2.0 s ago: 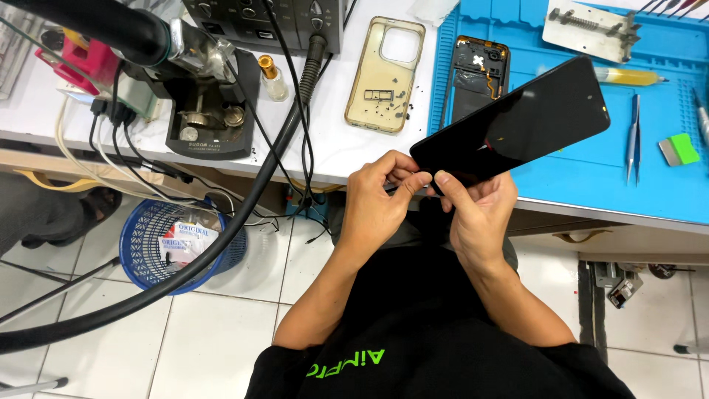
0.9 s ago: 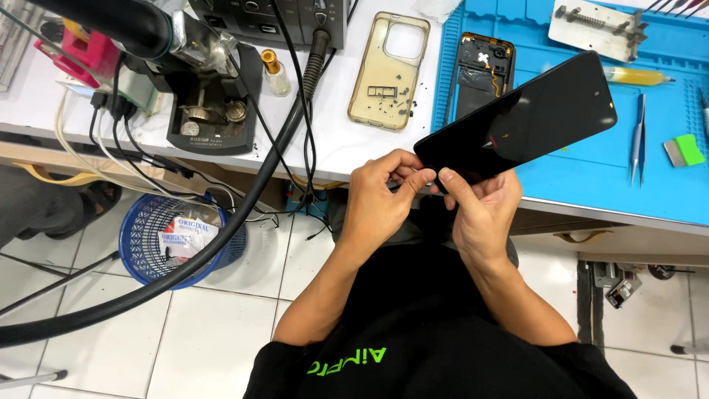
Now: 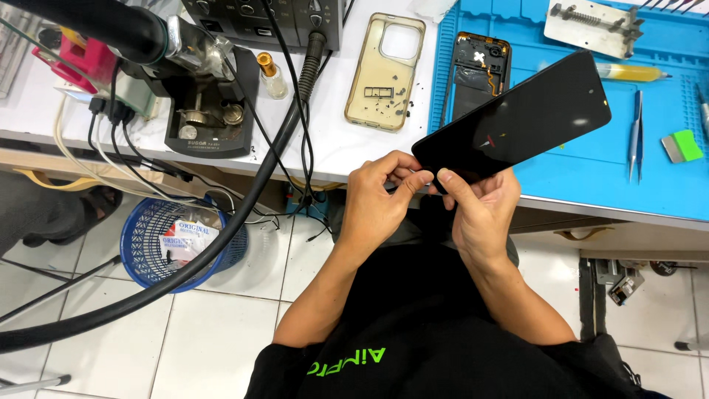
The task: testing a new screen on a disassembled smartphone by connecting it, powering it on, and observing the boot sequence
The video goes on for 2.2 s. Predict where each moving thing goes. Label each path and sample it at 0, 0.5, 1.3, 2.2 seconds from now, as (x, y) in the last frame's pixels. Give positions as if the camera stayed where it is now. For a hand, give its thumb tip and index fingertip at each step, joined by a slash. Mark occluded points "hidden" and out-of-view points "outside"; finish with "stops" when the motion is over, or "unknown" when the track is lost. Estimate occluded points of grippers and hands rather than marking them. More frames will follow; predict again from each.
black smartphone with new screen: (514, 120) (515, 119) (585, 117) (537, 140)
left hand: (438, 175)/(426, 174) (438, 176)/(427, 175) (433, 209)/(432, 205) (540, 188)/(529, 145)
right hand: (443, 171)/(463, 155) (441, 171)/(463, 154) (478, 170)/(500, 157) (573, 177)/(576, 189)

